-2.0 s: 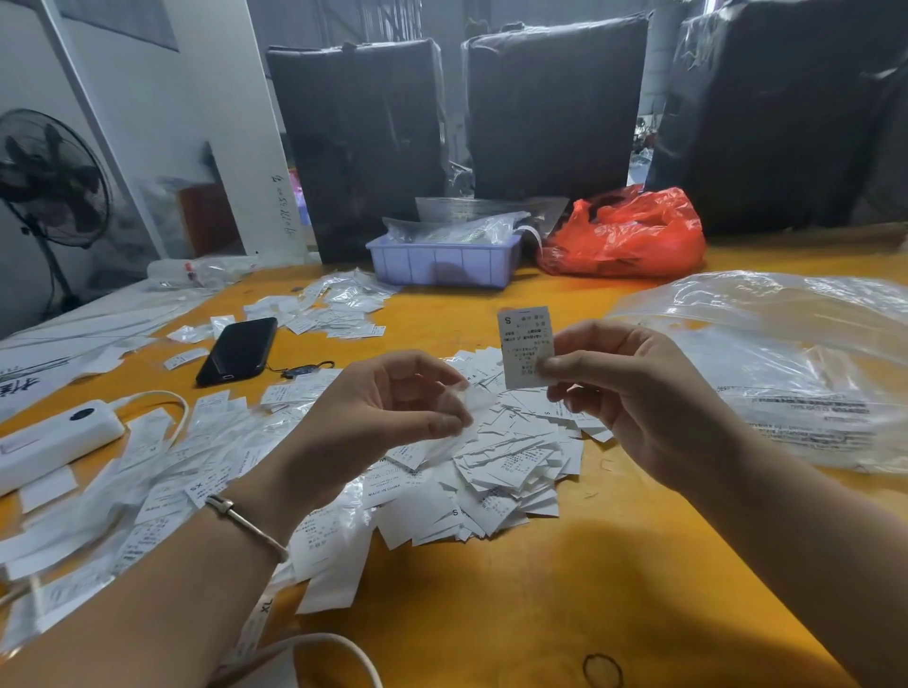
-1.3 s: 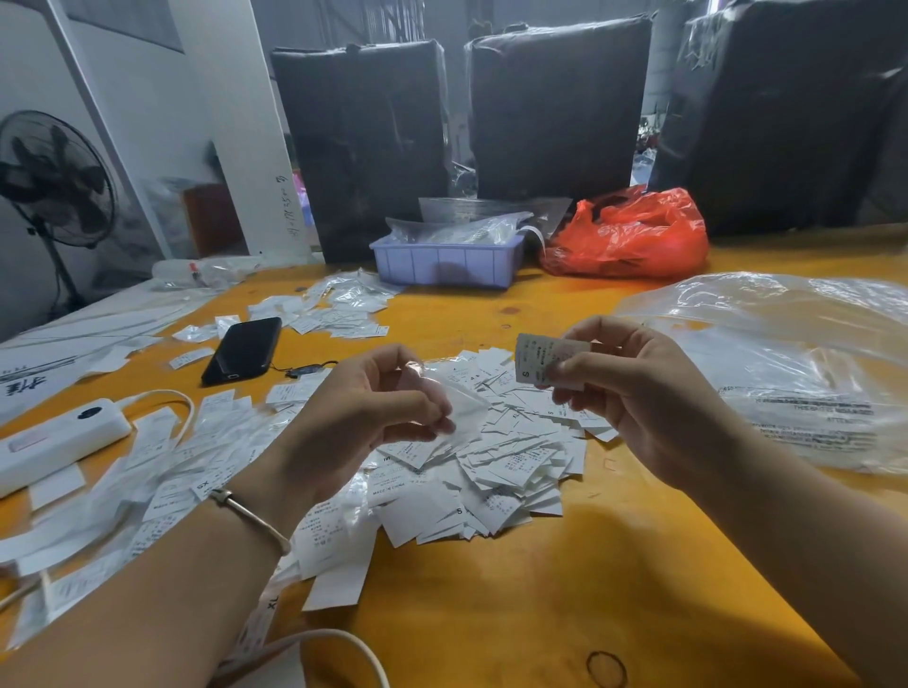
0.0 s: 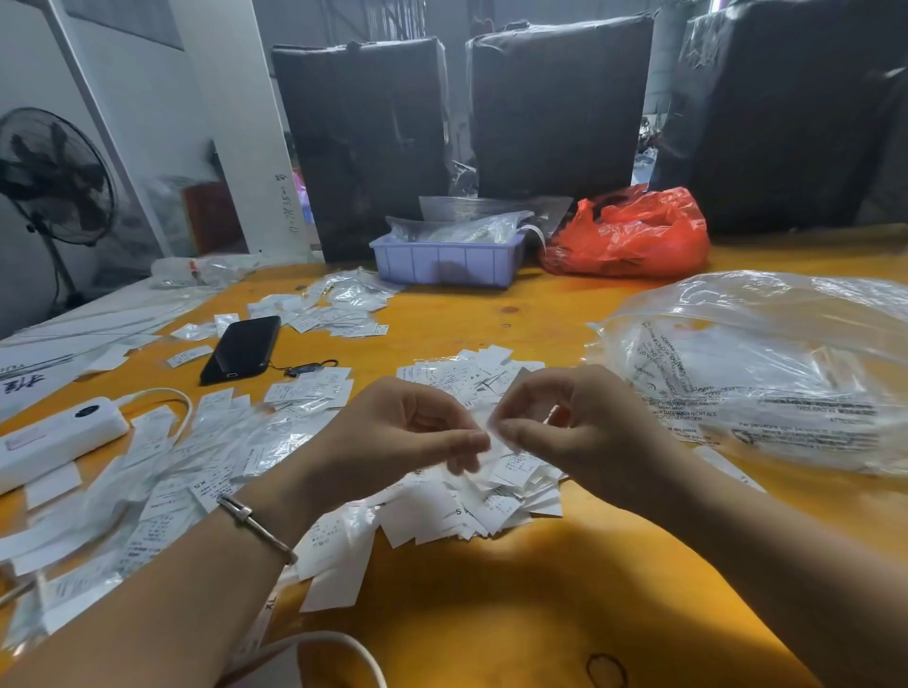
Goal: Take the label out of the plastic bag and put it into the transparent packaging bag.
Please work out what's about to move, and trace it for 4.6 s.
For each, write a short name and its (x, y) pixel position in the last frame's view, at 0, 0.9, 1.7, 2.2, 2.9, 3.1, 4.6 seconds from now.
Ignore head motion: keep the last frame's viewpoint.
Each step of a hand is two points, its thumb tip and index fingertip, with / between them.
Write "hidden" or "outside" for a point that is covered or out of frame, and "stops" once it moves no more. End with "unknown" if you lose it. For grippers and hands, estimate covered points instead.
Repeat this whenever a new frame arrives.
white printed label: hidden (553, 356) (531, 374) (525, 370) (514, 416) (501, 426) (452, 433)
small clear packaging bag: (485, 433) (481, 414) (484, 416) (484, 416) (476, 434) (477, 441) (454, 431)
left hand: (493, 442)/(487, 446) (478, 431)/(475, 420) (483, 435)/(473, 414) (483, 435)/(473, 414) (480, 427)/(470, 418) (482, 432)/(479, 426) (468, 405)/(468, 388)
right hand: (489, 426)/(492, 432) (551, 355)/(522, 325) (506, 383)/(501, 331) (521, 370)/(515, 338) (522, 398)/(515, 414) (503, 406)/(491, 410) (496, 423)/(495, 398)

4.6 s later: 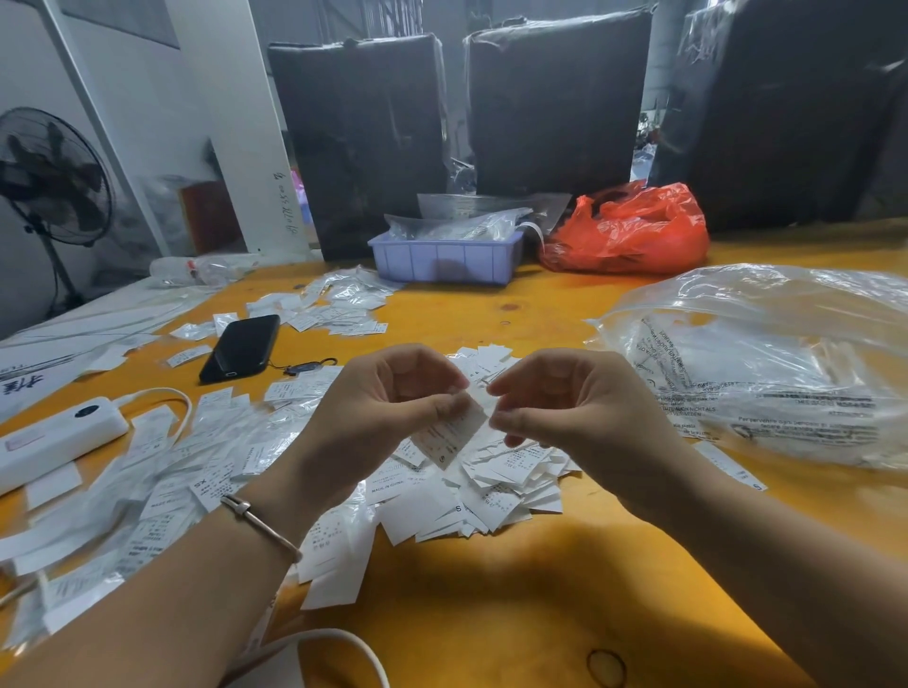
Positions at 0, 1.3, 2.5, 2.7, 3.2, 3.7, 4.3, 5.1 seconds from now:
white printed label: (450, 430) (323, 536) stops
small clear packaging bag: (453, 428) (329, 511) hidden hidden hidden hidden hidden hidden
small clear packaging bag: hidden hidden (499, 448) (472, 440) (479, 432) (510, 441) (483, 415) (457, 390)
left hand: (466, 402)/(466, 385) (348, 408)/(370, 393) (473, 430)/(486, 404) (467, 411)/(471, 406) (473, 414)/(481, 392) (481, 439)/(478, 437) (474, 431)/(474, 421) (455, 405)/(446, 402)
right hand: (495, 420)/(493, 395) (728, 373)/(715, 366) (494, 419)/(488, 432) (476, 485)/(485, 414) (479, 432)/(482, 430) (486, 424)/(502, 439) (501, 404)/(511, 414) (581, 377)/(578, 378)

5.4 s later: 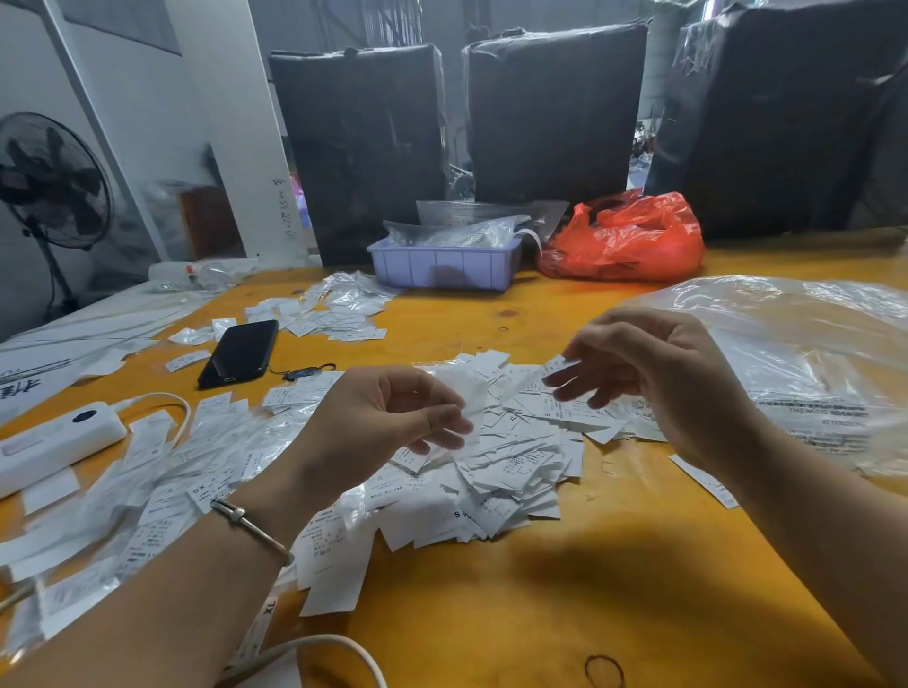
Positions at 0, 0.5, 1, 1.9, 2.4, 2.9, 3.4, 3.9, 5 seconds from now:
white printed label: (570, 372) (526, 369) (590, 371) (549, 385) (535, 403) (508, 391) (479, 406) (451, 454) (324, 536)
small clear packaging bag: (457, 397) (456, 398) (468, 400) (470, 410) (469, 423) (465, 423) (463, 432) (450, 451) (327, 514)
left hand: (457, 411)/(461, 402) (467, 418)/(459, 407) (469, 418)/(470, 409) (472, 425)/(475, 411) (479, 435)/(478, 418) (472, 424)/(478, 413) (478, 418)/(487, 413) (471, 419)/(477, 416) (315, 411)/(357, 417)
right hand: (577, 332)/(569, 353) (553, 370)/(553, 315) (553, 358)/(573, 345) (529, 371)/(522, 374) (520, 392)/(506, 392) (515, 408)/(509, 370) (502, 407)/(488, 363) (491, 416)/(462, 405) (724, 377)/(706, 379)

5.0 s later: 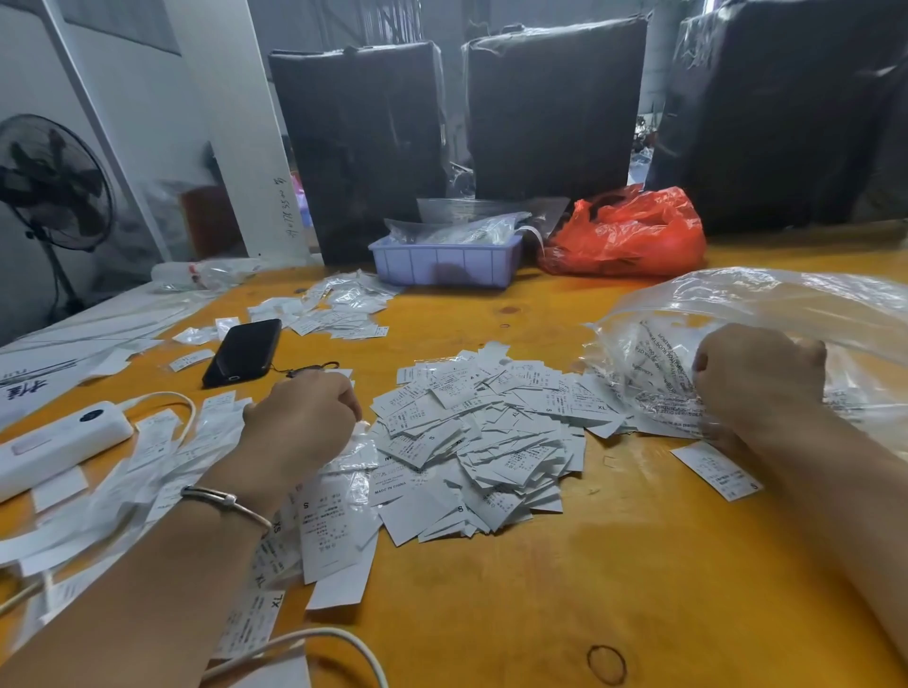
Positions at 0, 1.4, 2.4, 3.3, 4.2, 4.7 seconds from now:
white printed label: hidden hidden hidden hidden (560, 402) (574, 428)
small clear packaging bag: hidden (457, 404) (458, 403) (449, 382) (449, 387) (460, 389)
left hand: (318, 409)/(360, 414) (462, 407)/(459, 407) (467, 416)/(452, 408) (462, 407)/(447, 395) (463, 415)/(467, 410) (465, 418)/(468, 415)
right hand: (726, 372)/(707, 374) (551, 399)/(535, 385) (503, 388)/(512, 371) (622, 366)/(602, 360) (576, 389)/(573, 391) (545, 430)/(564, 423)

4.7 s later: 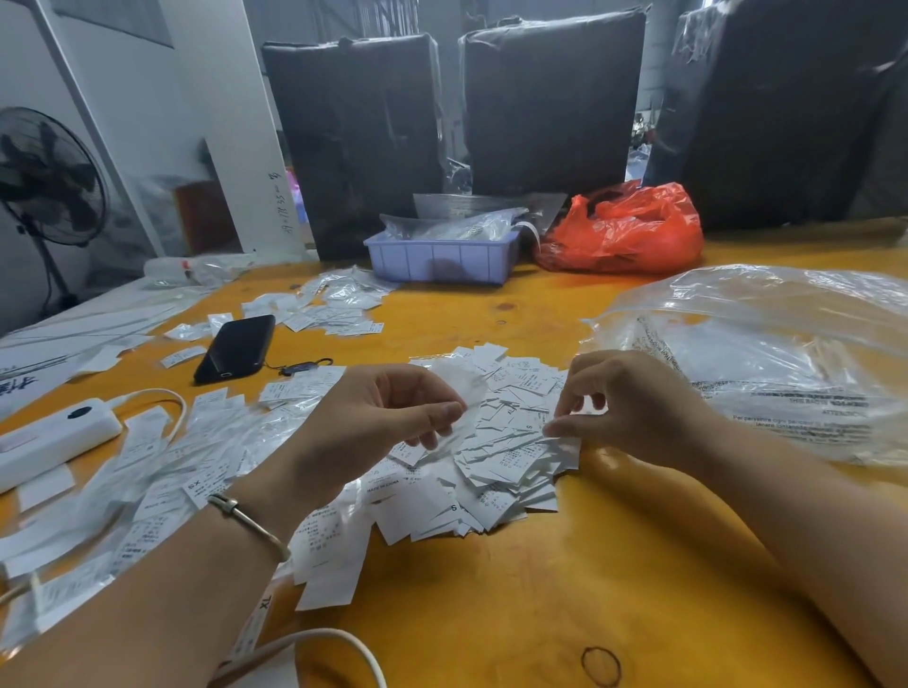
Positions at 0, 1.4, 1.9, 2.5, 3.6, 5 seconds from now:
white printed label: (570, 426) (516, 358) (578, 330) (532, 355) (534, 361) (541, 330)
small clear packaging bag: (454, 386) (453, 386) (464, 387) (471, 392) (467, 388) (474, 424)
left hand: (459, 415)/(463, 412) (468, 422)/(454, 411) (468, 411)/(456, 404) (478, 425)/(456, 413) (476, 429)/(449, 415) (476, 421)/(476, 411)
right hand: (541, 427)/(560, 420) (539, 390)/(535, 341) (554, 359)/(551, 340) (531, 366)/(513, 370) (525, 366)/(516, 360) (533, 344)/(555, 238)

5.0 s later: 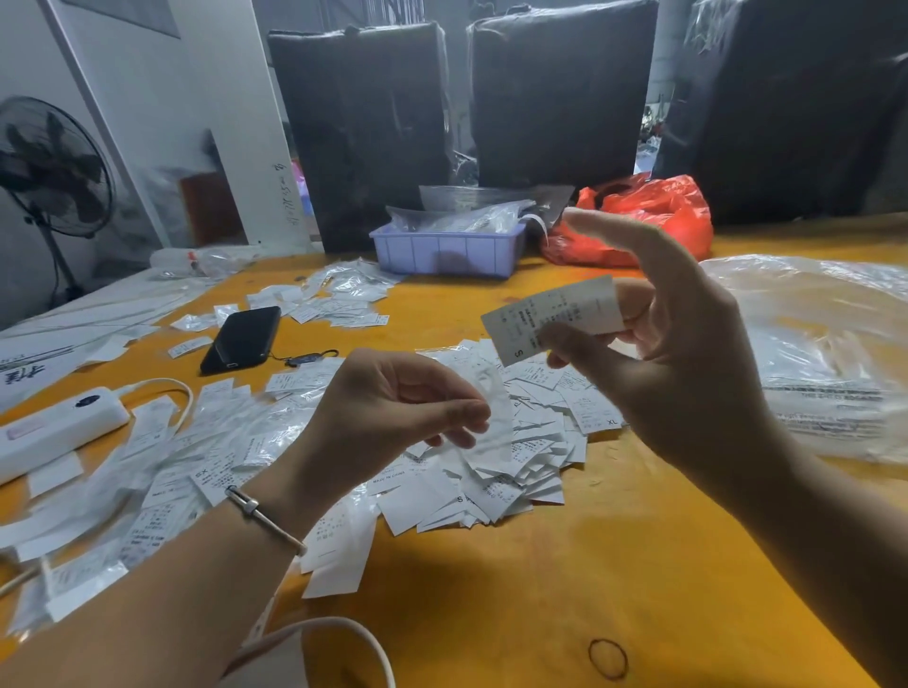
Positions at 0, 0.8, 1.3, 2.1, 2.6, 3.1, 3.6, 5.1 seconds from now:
white printed label: (552, 319) (529, 388) (508, 405) (448, 423) (346, 418) (315, 521) (315, 521) hidden
small clear packaging bag: (482, 416) (490, 434) (492, 429) (449, 423) (346, 421) (326, 505) (326, 505) hidden
left hand: (483, 412)/(483, 402) (487, 423)/(492, 416) (490, 419)/(493, 419) (475, 391)/(480, 372) (382, 368)/(388, 365) (310, 415)/(355, 415) (399, 398)/(414, 399) (445, 394)/(438, 401)
right hand: (542, 335)/(566, 227) (534, 380)/(530, 380) (512, 398)/(508, 393) (494, 414)/(492, 376) (631, 348)/(620, 357) (684, 376)/(703, 358) (695, 371)/(706, 373) (569, 380)/(556, 356)

